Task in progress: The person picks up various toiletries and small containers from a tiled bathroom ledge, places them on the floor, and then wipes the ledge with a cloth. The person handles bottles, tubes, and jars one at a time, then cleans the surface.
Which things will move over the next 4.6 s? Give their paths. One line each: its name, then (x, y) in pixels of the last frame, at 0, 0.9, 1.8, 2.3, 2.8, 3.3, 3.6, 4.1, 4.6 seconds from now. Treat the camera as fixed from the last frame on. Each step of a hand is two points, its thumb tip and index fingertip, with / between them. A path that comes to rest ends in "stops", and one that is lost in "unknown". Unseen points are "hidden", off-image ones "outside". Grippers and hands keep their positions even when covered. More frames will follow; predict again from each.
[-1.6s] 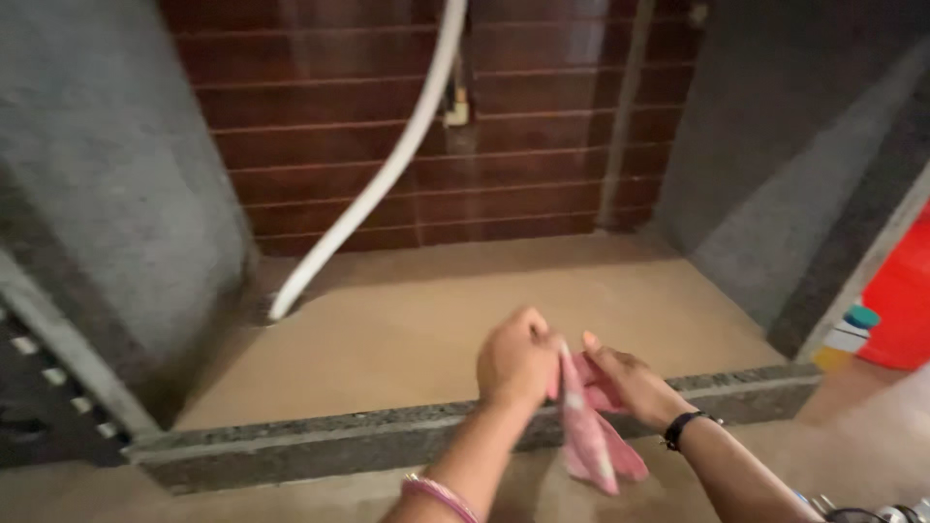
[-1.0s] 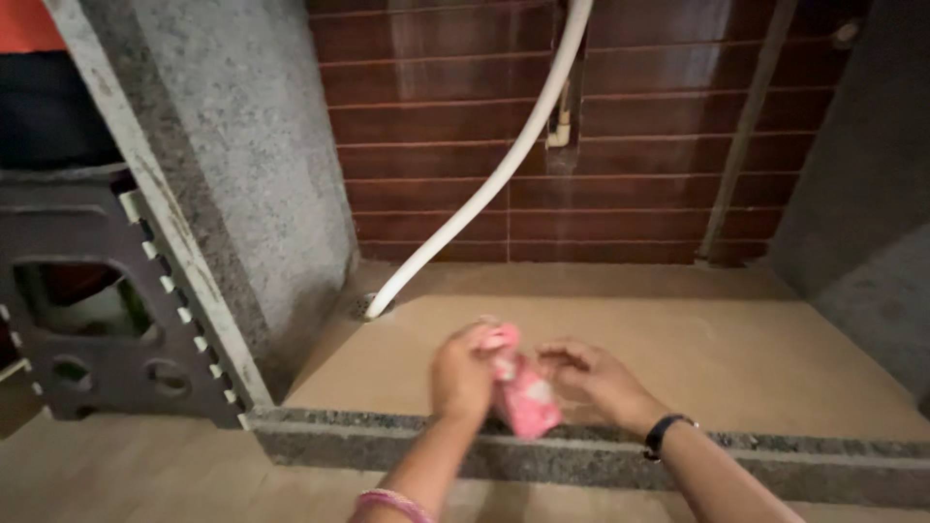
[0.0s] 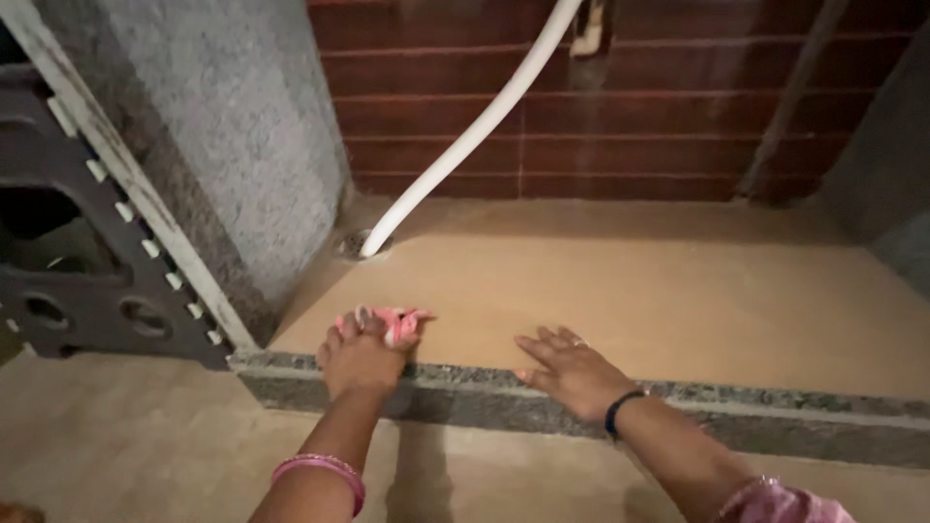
pink cleaning cloth: (389, 324) (484, 298) (516, 282) (496, 305) (377, 310) (548, 295) (408, 289) (554, 280) (552, 265)
left hand: (413, 328)/(367, 305) (488, 317)/(484, 284) (514, 264)/(522, 266) (488, 315)/(488, 308) (377, 320)/(357, 311) (557, 316)/(530, 314) (421, 307)/(401, 291) (544, 279)/(552, 287) (537, 268)/(545, 260)
right hand: (522, 375)/(525, 338) (495, 328)/(522, 291) (501, 319)/(526, 263) (497, 326)/(496, 273) (520, 379)/(528, 328) (577, 363)/(587, 312) (582, 358)/(594, 309) (607, 361)/(623, 288) (629, 353)/(637, 283)

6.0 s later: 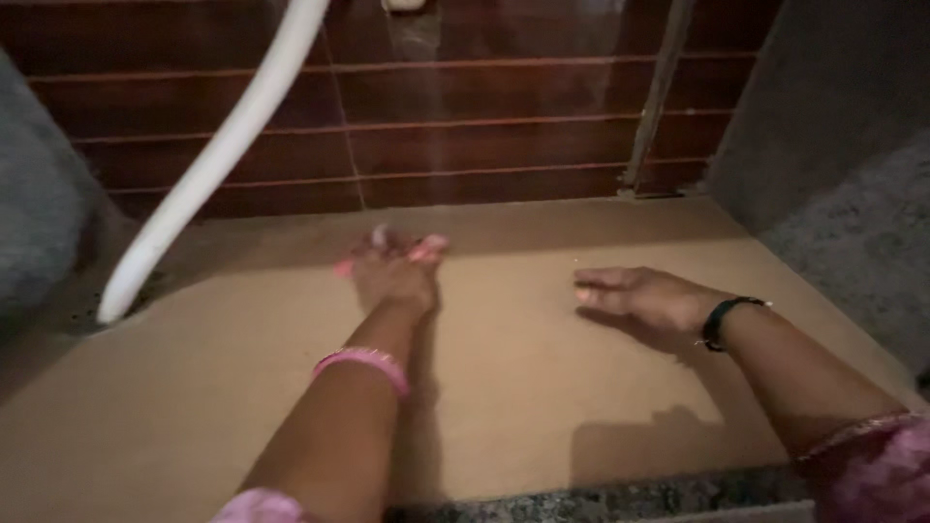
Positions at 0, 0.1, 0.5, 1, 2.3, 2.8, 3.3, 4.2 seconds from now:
pink cleaning cloth: (403, 250) (470, 240) (664, 284) (664, 339) (301, 411) (649, 409) (509, 299) (517, 254)
left hand: (431, 262)/(412, 241) (487, 261)/(481, 246) (682, 297)/(680, 290) (664, 348)/(666, 347) (329, 423)/(279, 409) (661, 419)/(628, 400) (511, 292)/(512, 290) (575, 278)/(572, 286)
right hand: (576, 299)/(584, 278) (601, 288)/(612, 255) (696, 264)/(724, 237) (742, 314)/(719, 334) (696, 381)/(709, 360) (712, 362)/(702, 355) (747, 366)/(757, 346) (744, 359)/(761, 335)

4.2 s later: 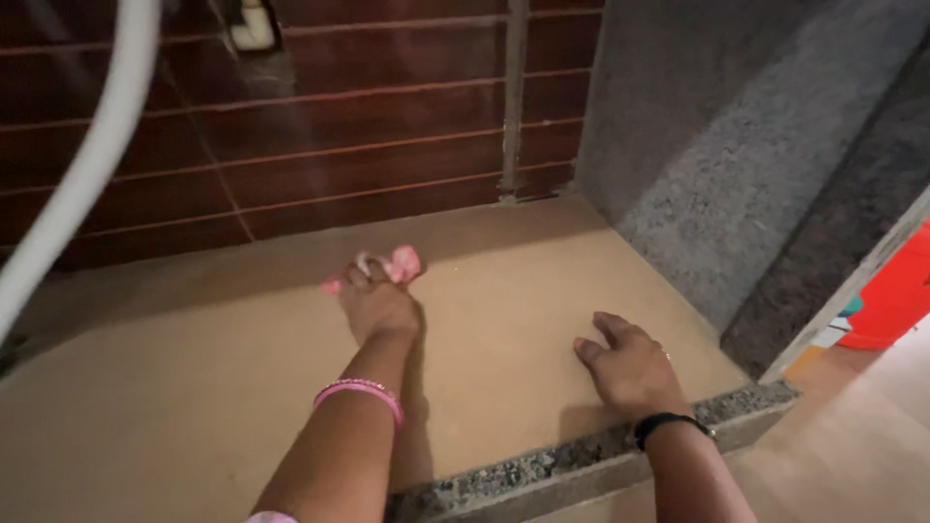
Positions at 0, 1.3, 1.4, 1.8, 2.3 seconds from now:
pink cleaning cloth: (387, 267) (442, 367) (513, 386) (719, 335) (619, 328)
left hand: (444, 284)/(445, 291) (450, 363)/(438, 367) (515, 384)/(513, 385) (704, 339)/(708, 344) (602, 343)/(615, 340)
right hand: (582, 340)/(603, 315) (662, 359)/(670, 326) (667, 361)/(673, 332) (770, 326)/(753, 339) (758, 335)/(735, 341)

